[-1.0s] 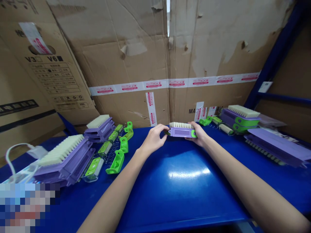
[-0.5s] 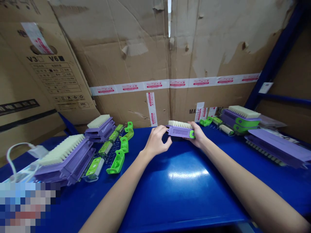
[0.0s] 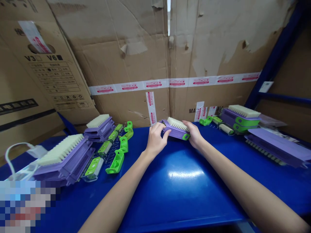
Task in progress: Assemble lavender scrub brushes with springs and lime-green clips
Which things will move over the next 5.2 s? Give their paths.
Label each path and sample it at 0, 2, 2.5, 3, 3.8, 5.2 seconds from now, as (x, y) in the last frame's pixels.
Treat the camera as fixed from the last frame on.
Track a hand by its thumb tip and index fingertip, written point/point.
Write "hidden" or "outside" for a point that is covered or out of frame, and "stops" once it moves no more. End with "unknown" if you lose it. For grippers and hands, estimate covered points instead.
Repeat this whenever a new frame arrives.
lavender scrub brush with green clip: (177, 129) (158, 125) stops
small cream and green brush insert: (226, 129) (226, 129) (226, 129) hidden hidden (177, 133)
clear plastic cap: (225, 131) (225, 131) (225, 131) hidden hidden (175, 133)
left hand: (169, 130)/(167, 131) (161, 135)/(165, 127) (159, 134)/(166, 126) (160, 134)/(164, 125) (161, 137)/(157, 126) (157, 136)/(156, 127)
right hand: (184, 122)/(181, 122) outside/(97, 232) unknown

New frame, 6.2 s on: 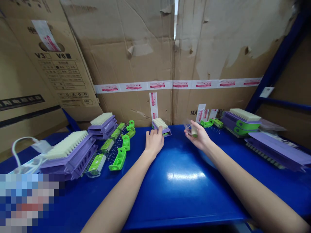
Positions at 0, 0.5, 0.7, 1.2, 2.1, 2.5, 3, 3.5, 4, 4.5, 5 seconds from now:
lavender scrub brush with green clip: (161, 127) (161, 127) (161, 127) (162, 128) (164, 128) (164, 128) (164, 129) (162, 132) stops
small cream and green brush insert: (194, 131) (190, 132) (192, 131) (185, 132) (177, 135) (176, 135) (175, 137) (177, 133) (177, 134) (177, 131) (177, 131)
left hand: (162, 136)/(161, 127) (162, 136)/(161, 128) (160, 136)/(162, 128) (164, 137)/(165, 128) (169, 139)/(168, 136) (168, 138)/(173, 128) (165, 135)/(174, 125) (164, 136)/(168, 128) (166, 140)/(168, 130) (168, 139)/(168, 129) (169, 138)/(167, 128)
right hand: (191, 122)/(190, 125) (185, 130)/(191, 129) (186, 129)/(192, 127) (184, 128)/(182, 126) (177, 132)/(178, 130) (177, 132)/(177, 131) (175, 133)/(174, 132) (177, 131)/(177, 127) (176, 132)/(177, 126) (176, 133)/(178, 122) (176, 132)/(177, 120)

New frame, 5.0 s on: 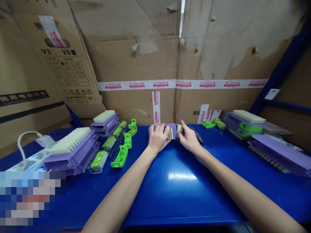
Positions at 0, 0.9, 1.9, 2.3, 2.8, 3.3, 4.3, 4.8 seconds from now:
small cream and green brush insert: (179, 130) (180, 133) (180, 134) (179, 134) (178, 134) (178, 132) (172, 128) (175, 131)
clear plastic cap: (194, 132) (194, 132) (194, 132) (194, 132) (194, 132) (194, 132) (181, 134) (177, 140)
left hand: (171, 137)/(169, 128) (169, 134)/(172, 130) (168, 134)/(172, 131) (169, 135)/(171, 130) (168, 135)/(170, 130) (170, 136)/(170, 129) (164, 136)/(163, 126) (166, 138)/(166, 128)
right hand: (178, 132)/(179, 120) (183, 126)/(175, 134) (182, 128)/(179, 133) (181, 128)/(178, 133) (181, 128)/(178, 132) (180, 125)/(177, 133) (183, 134)/(183, 123) (179, 134)/(181, 122)

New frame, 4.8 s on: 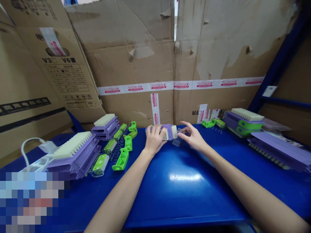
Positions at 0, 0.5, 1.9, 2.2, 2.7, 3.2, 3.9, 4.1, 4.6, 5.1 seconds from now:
lavender scrub brush with green clip: (161, 132) (165, 136) (170, 137) (171, 134) (163, 132) (164, 132) (165, 133) stops
small cream and green brush insert: (174, 131) (179, 137) (184, 135) hidden hidden hidden hidden hidden hidden hidden
clear plastic cap: (177, 140) (180, 139) (185, 138) (185, 136) (175, 131) hidden hidden hidden hidden hidden
left hand: (166, 139)/(166, 129) (171, 143)/(171, 134) (176, 143)/(175, 133) (176, 142)/(169, 127) (167, 135)/(158, 130) (174, 136)/(165, 132) (175, 139)/(172, 136) (175, 137)/(171, 136) stops
right hand: (179, 134)/(180, 123) (179, 132)/(181, 122) (179, 130)/(181, 127) (182, 128)/(183, 127) (184, 130)/(184, 127) (183, 132)/(182, 129) (179, 134)/(177, 132) (178, 135)/(177, 132) (179, 133)/(178, 131) (182, 131)/(180, 128)

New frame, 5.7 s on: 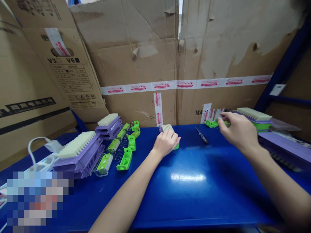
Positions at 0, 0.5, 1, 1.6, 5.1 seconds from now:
lavender scrub brush with green clip: (168, 133) (168, 134) (168, 134) (157, 130) hidden
lavender scrub brush body: (287, 150) (283, 146) (252, 173) (183, 135) (185, 131)
left hand: (179, 138)/(174, 139) (178, 138)/(173, 134) (177, 137)/(171, 133) (161, 133)/(153, 127) (174, 138)/(171, 132)
right hand: (219, 120)/(220, 116) (259, 147)/(274, 145) (235, 184)/(229, 158) (181, 139)/(178, 132) unknown

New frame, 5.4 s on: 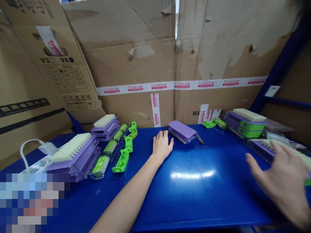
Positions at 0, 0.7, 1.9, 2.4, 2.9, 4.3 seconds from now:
lavender scrub brush body: (183, 131) (176, 135) (172, 134) (172, 134) (166, 133) (164, 131)
bunch of small metal screws: (219, 131) hidden (218, 132) (218, 128) (212, 123) (200, 132)

